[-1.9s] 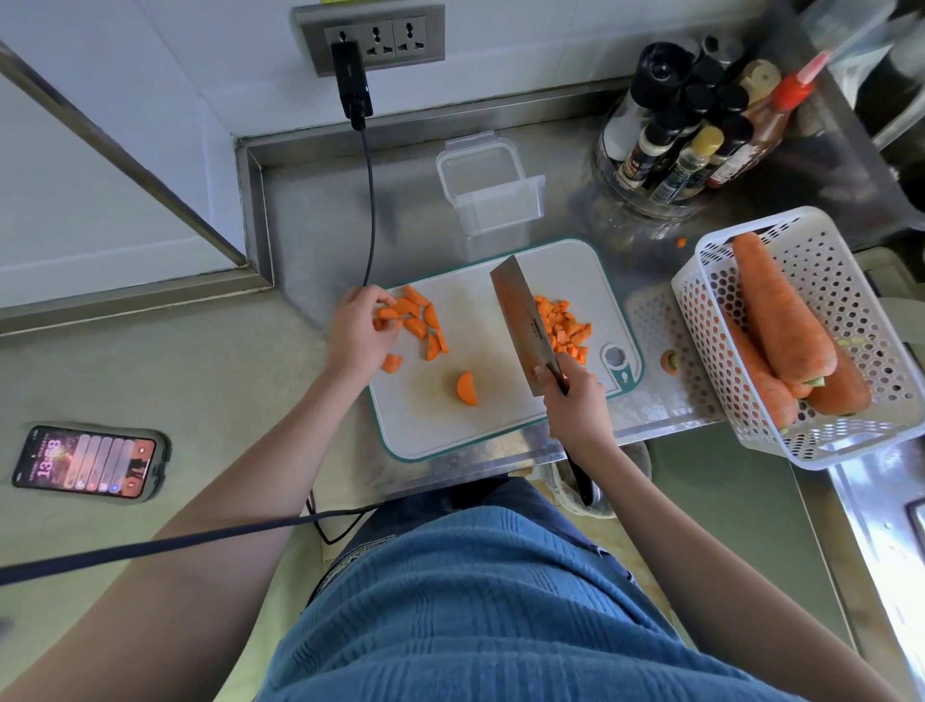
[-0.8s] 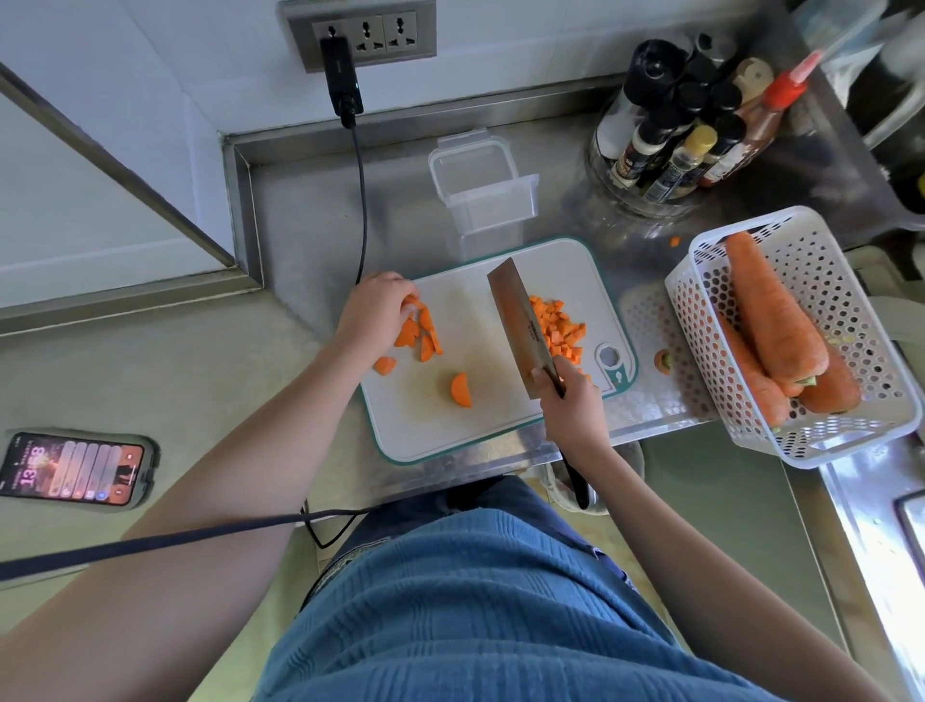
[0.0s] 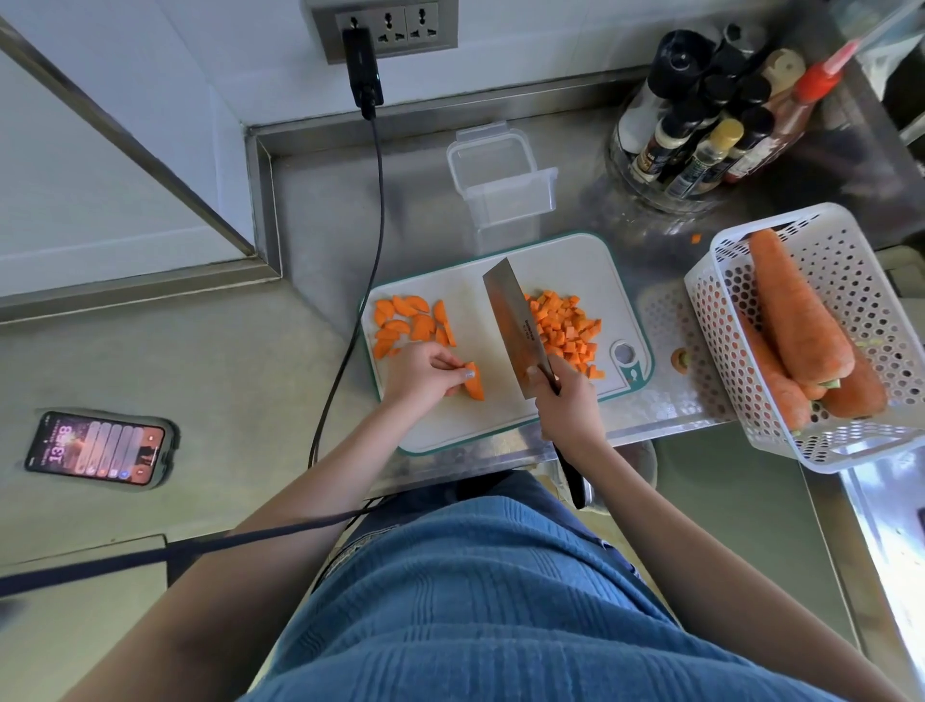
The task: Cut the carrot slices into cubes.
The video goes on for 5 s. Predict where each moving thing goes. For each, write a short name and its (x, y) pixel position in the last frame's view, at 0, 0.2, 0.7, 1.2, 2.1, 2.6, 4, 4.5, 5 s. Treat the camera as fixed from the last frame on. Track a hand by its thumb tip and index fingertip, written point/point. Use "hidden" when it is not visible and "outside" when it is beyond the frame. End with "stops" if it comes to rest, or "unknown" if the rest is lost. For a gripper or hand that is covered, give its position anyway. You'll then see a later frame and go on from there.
kitchen knife with black handle: (523, 342) (515, 350) (504, 353) (537, 339) (511, 354) (525, 349) (499, 354) (523, 343) (556, 335)
thick half-round carrot piece: (473, 382) (473, 383) (484, 379) (507, 375) (505, 375) (505, 376) (495, 379) (505, 372) (513, 375)
left hand: (471, 375)/(461, 368) (472, 365)/(464, 365) (488, 397)/(490, 375) (509, 390)/(494, 354) (496, 389)/(518, 381) (494, 381)/(509, 376) (483, 370)/(487, 380) (464, 361)/(470, 348) (463, 396)/(498, 357)
right hand: (535, 366)/(531, 374) (526, 374)/(528, 392) (512, 380)/(514, 396) (544, 370)/(543, 388) (526, 399)/(526, 401) (532, 388)/(533, 398) (517, 406)/(511, 396) (536, 374)/(538, 394) (564, 361)/(558, 375)

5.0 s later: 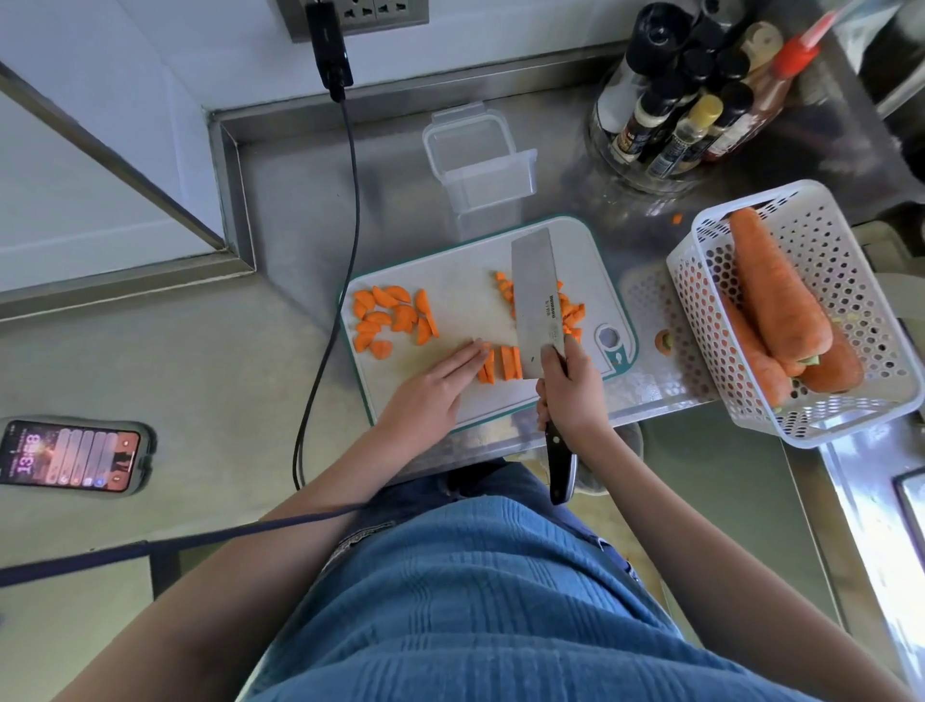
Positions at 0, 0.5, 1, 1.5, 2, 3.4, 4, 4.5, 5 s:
kitchen knife with black handle: (541, 321) (566, 334) (565, 334) (562, 344) (565, 346) (519, 349) (531, 325) (549, 335) (542, 343)
thick half-round carrot piece: (499, 363) (496, 364) (495, 365) (494, 365) (492, 368) (469, 369) stops
left hand: (449, 386)/(482, 346) (463, 378)/(477, 326) (473, 356)/(470, 336) (471, 342)/(466, 336) (432, 370)/(482, 354) (437, 400)/(432, 349) (438, 377)/(461, 344) (484, 306)/(490, 295) (482, 351)/(479, 325)
right hand: (549, 348)/(544, 362) (574, 365)/(577, 382) (571, 365)/(572, 383) (569, 374)/(566, 391) (571, 375)/(565, 388) (527, 384)/(531, 400) (534, 367)/(538, 383) (553, 372)/(557, 391) (548, 382)/(553, 401)

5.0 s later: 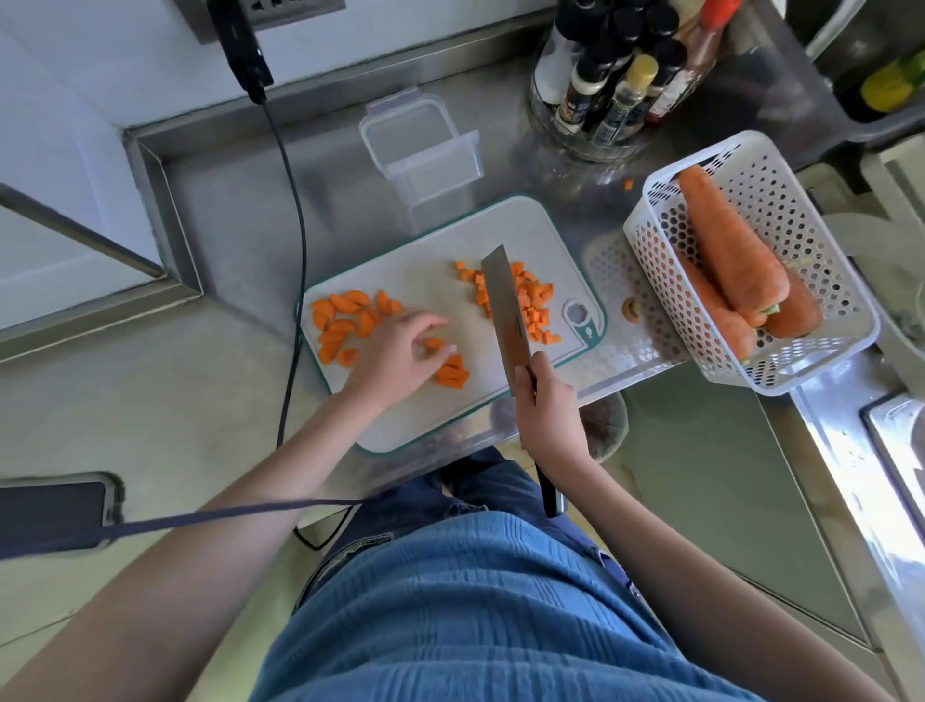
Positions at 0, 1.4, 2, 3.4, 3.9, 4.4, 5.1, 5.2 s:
kitchen knife with black handle: (510, 329) (461, 321) (472, 303) (452, 317) (469, 288) (448, 306) (450, 312) (467, 300)
left hand: (451, 346)/(445, 319) (447, 372)/(442, 351) (442, 374)/(443, 355) (436, 371)/(444, 361) (438, 378)/(444, 356) (435, 374)/(433, 367) (439, 367)/(435, 369) (434, 365)/(429, 367)
right hand: (521, 367)/(528, 386) (475, 361)/(480, 371) (488, 346)/(489, 348) (468, 365)/(472, 353) (485, 329)/(487, 337) (463, 348)/(470, 361) (471, 347)/(478, 356) (481, 339)/(489, 352)

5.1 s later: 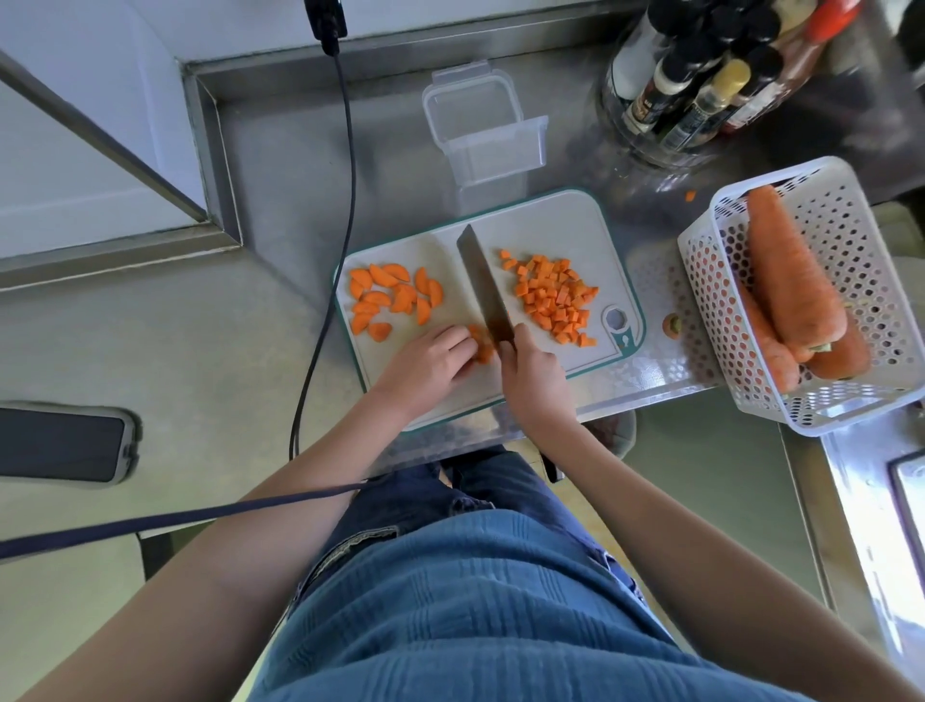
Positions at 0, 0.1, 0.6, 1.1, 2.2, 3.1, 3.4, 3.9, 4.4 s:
kitchen knife with black handle: (490, 301) (511, 291) (481, 307) (492, 310) (501, 305) (479, 313) (501, 319) (513, 321) (498, 325)
left hand: (471, 355)/(465, 356) (466, 352)/(460, 354) (455, 366)/(450, 354) (464, 356)/(468, 344) (464, 347)/(463, 336) (466, 348)/(462, 343) (459, 351)/(459, 348) (443, 371)/(437, 370) (442, 368)/(446, 363)
right hand: (507, 340)/(512, 350) (519, 333)/(525, 347) (497, 351)/(501, 346) (507, 358)/(510, 359) (511, 350)/(512, 355) (498, 355)/(505, 355) (510, 359)/(516, 373) (524, 356)/(529, 370) (512, 360)/(520, 374)

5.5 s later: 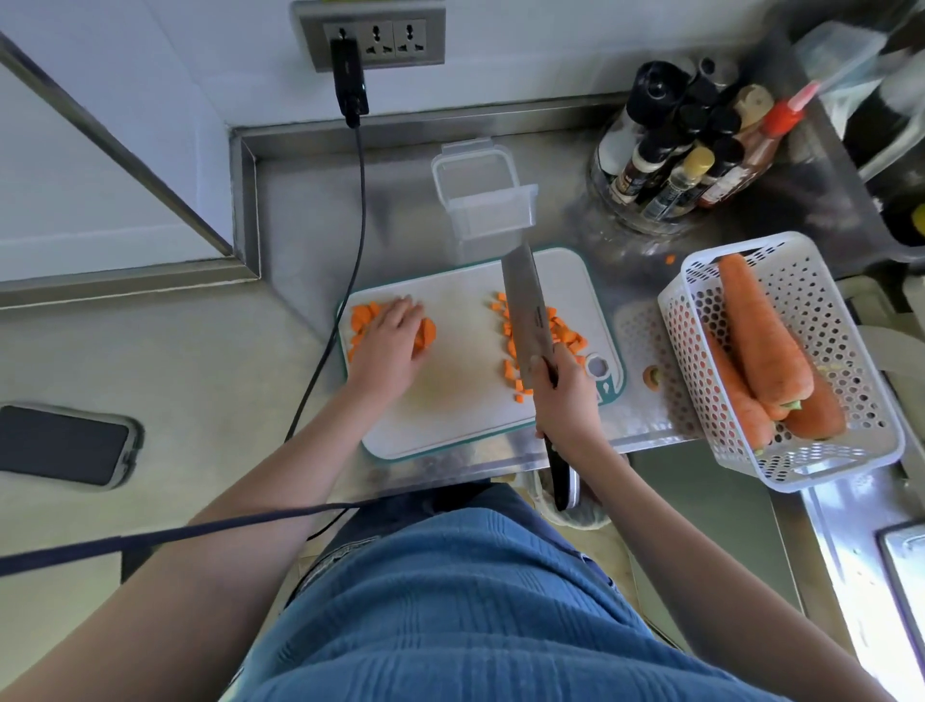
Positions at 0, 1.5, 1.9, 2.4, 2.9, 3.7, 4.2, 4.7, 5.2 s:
kitchen knife with black handle: (530, 327) (521, 340) (512, 339) (512, 343) (508, 342) (541, 343) (562, 347) (533, 340) (483, 350)
thin carrot slice: hidden (445, 381) (450, 384) (450, 380) (446, 382) (468, 387) stops
left hand: (420, 347)/(417, 312) (434, 352)/(433, 346) (428, 401)/(431, 395) (428, 396)/(435, 386) (442, 390)/(443, 371) (455, 396)/(477, 368) (489, 402)/(506, 389) (455, 404)/(453, 372) (451, 390)/(458, 380)
right hand: (540, 358)/(542, 379) (531, 367)/(531, 385) (522, 366)/(524, 382) (523, 369)/(523, 384) (517, 371)/(519, 386) (548, 371)/(547, 391) (567, 378)/(572, 399) (541, 375)/(546, 394) (497, 386)/(499, 377)

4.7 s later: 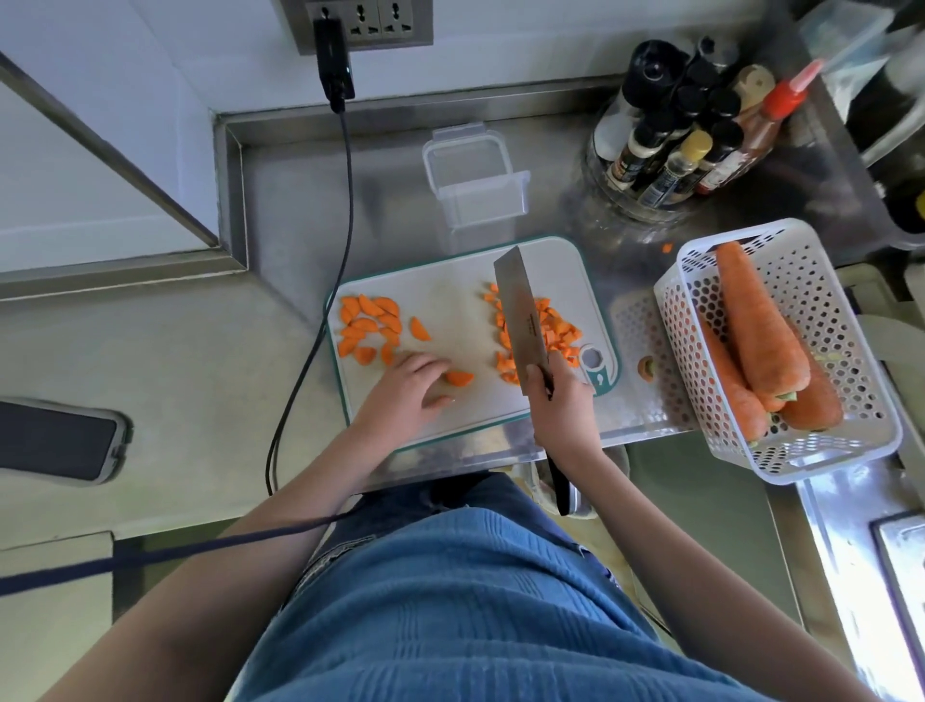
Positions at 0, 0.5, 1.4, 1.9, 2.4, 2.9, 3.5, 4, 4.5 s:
kitchen knife with black handle: (525, 331) (474, 341) (491, 340) (478, 349) (494, 344) (475, 353) (519, 321) (503, 319) (503, 319)
thin carrot slice: (457, 378) (456, 375) (470, 378) (472, 380) (472, 379) (468, 380) (493, 364) hidden hidden
thin carrot slice: (419, 329) (419, 329) (419, 329) (419, 329) (419, 329) (419, 329) (419, 329) (428, 354) (432, 375)
left hand: (447, 396)/(445, 364) (442, 383)/(449, 372) (459, 384)/(460, 378) (461, 385)/(465, 386) (462, 384)/(463, 371) (453, 384)/(465, 377) (486, 367)/(483, 366) (418, 363)/(420, 361) (396, 338)/(386, 298)
right hand: (533, 366)/(538, 387) (488, 378)/(491, 369) (506, 382)/(509, 392) (496, 392)/(499, 393) (511, 387)/(515, 395) (491, 392)/(492, 393) (531, 359)/(536, 367) (513, 358)/(518, 369) (513, 356)/(517, 368)

